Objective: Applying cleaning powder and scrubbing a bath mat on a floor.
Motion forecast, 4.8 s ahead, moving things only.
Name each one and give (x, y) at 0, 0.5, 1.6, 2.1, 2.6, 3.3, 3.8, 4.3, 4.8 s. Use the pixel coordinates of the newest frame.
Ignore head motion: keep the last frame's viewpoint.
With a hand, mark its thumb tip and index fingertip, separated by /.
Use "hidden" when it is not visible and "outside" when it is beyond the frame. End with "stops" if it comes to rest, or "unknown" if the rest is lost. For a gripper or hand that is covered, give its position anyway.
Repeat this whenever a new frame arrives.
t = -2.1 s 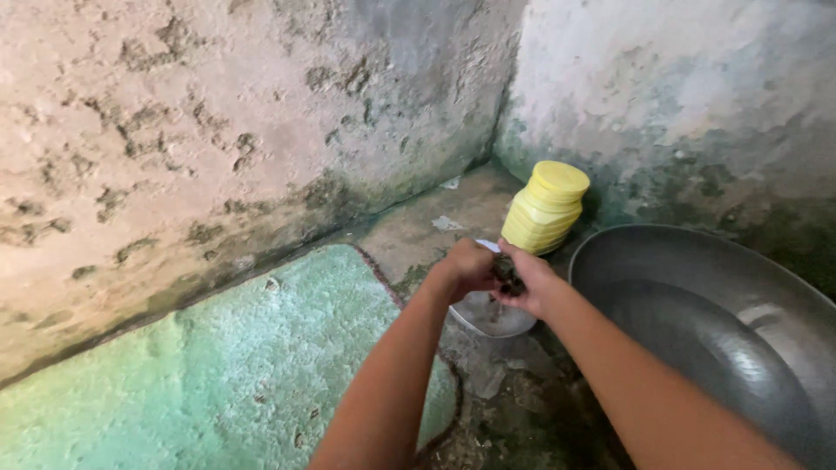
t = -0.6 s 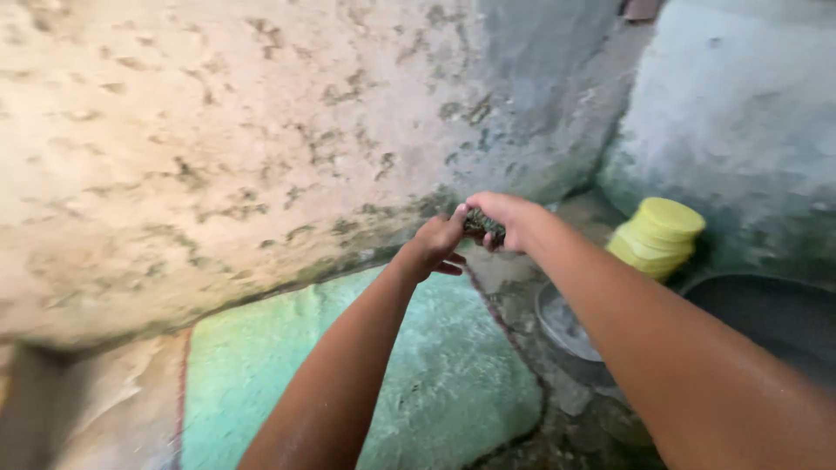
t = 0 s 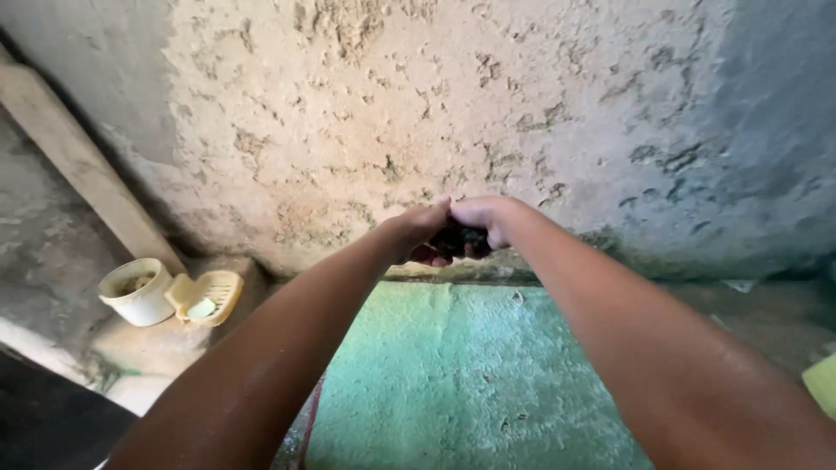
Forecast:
dark green scrubbing pad: (457, 240) (419, 254) (444, 280) (426, 283) (455, 277) (460, 274) (463, 280) hidden hidden
left hand: (447, 196)/(456, 238) (405, 251)/(402, 258) (435, 280)/(438, 278) (403, 283)/(406, 285) (411, 299)/(415, 288) (406, 290)/(410, 279) (406, 291)/(411, 277) (409, 291)/(416, 275) (411, 299)/(409, 278)
right hand: (433, 221)/(440, 245) (407, 233)/(406, 248) (444, 273)/(454, 282) (421, 293)/(430, 283) (445, 280)/(461, 276) (447, 272)/(462, 277) (458, 287)/(469, 277) (416, 288)/(426, 287) (441, 292)/(450, 291)

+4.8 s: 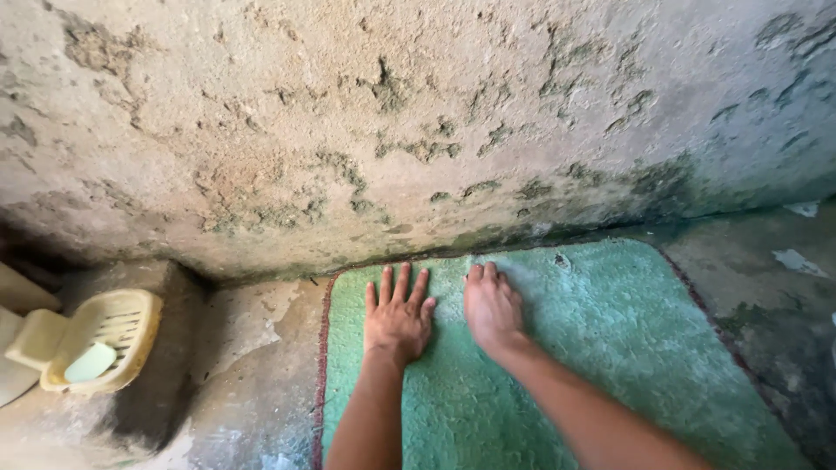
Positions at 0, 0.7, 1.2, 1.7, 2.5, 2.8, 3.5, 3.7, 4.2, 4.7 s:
left hand: (430, 297)/(420, 265) (436, 311)/(422, 274) (435, 318)/(430, 281) (431, 320)/(429, 281) (436, 327)/(425, 287) (433, 316)/(420, 275) (434, 365)/(423, 321) (423, 377)/(427, 337) (414, 387)/(424, 348) (418, 398)/(418, 348)
right hand: (466, 281)/(477, 278) (510, 290)/(525, 289) (475, 310)/(488, 309) (428, 324)/(444, 331) (448, 342)/(465, 339) (468, 313)/(483, 317) (497, 345)/(517, 344) (430, 382)/(445, 380) (478, 358)/(496, 366) (424, 406)/(441, 405)

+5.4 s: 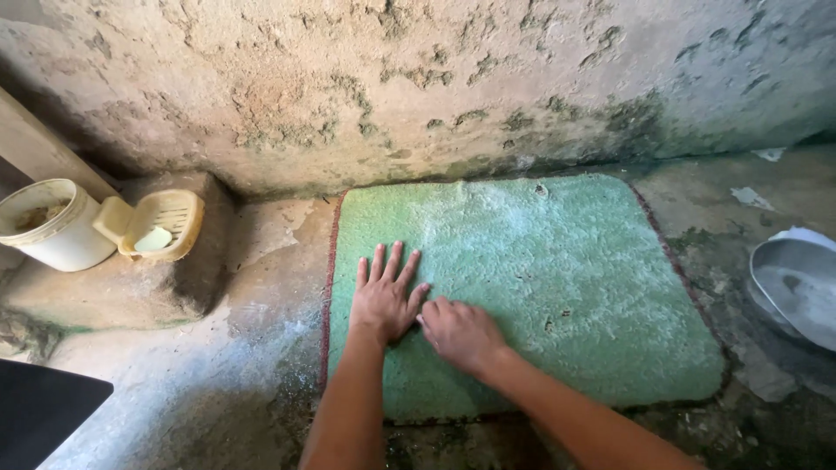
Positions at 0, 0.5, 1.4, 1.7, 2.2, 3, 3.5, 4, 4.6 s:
dark green scrubbing pad: hidden hidden hidden hidden (461, 189) (488, 191) (504, 192) (637, 172) outside
left hand: (424, 283)/(413, 247) (440, 293)/(416, 247) (420, 240)/(414, 210) (413, 228)/(405, 200) (415, 216)/(407, 187) (414, 214)/(398, 184) (413, 211)/(398, 182) (500, 160)/(493, 141) (785, 198)/(800, 153)
right hand: (421, 322)/(434, 316) (465, 265)/(479, 265) (436, 240)/(434, 219) (464, 224)/(464, 199) (452, 189)/(463, 177) (449, 195)/(461, 168) (511, 206)/(504, 188) (636, 181)/(637, 163) outside

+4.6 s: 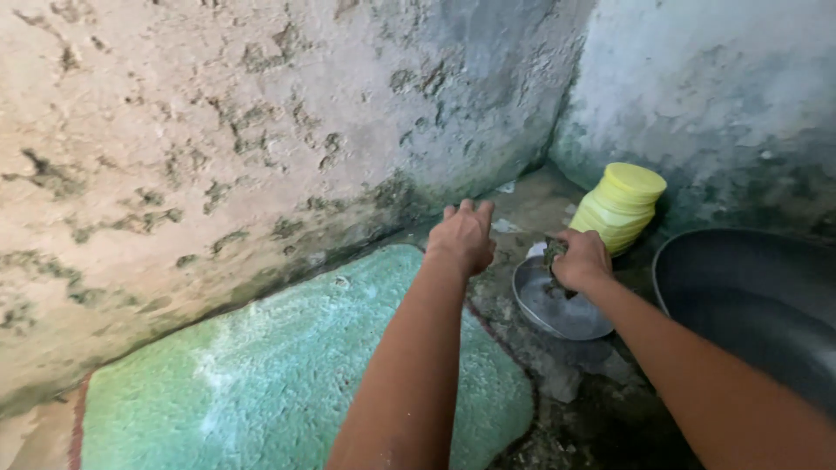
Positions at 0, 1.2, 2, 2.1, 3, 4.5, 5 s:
dark green scrubbing pad: (556, 261) (572, 303) (570, 286) (573, 297) (576, 310) (591, 270) (582, 270)
left hand: (490, 242)/(486, 206) (572, 295)/(559, 277) (572, 289)/(563, 275) (562, 286)/(560, 270) (570, 315)/(563, 288) (595, 265)/(578, 265) (576, 276)/(568, 262)
right hand: (557, 257)/(554, 236) (572, 290)/(577, 292) (570, 284)/(572, 270) (577, 293)/(579, 273) (572, 281)/(589, 261) (605, 236)/(579, 258) (591, 239)/(570, 249)

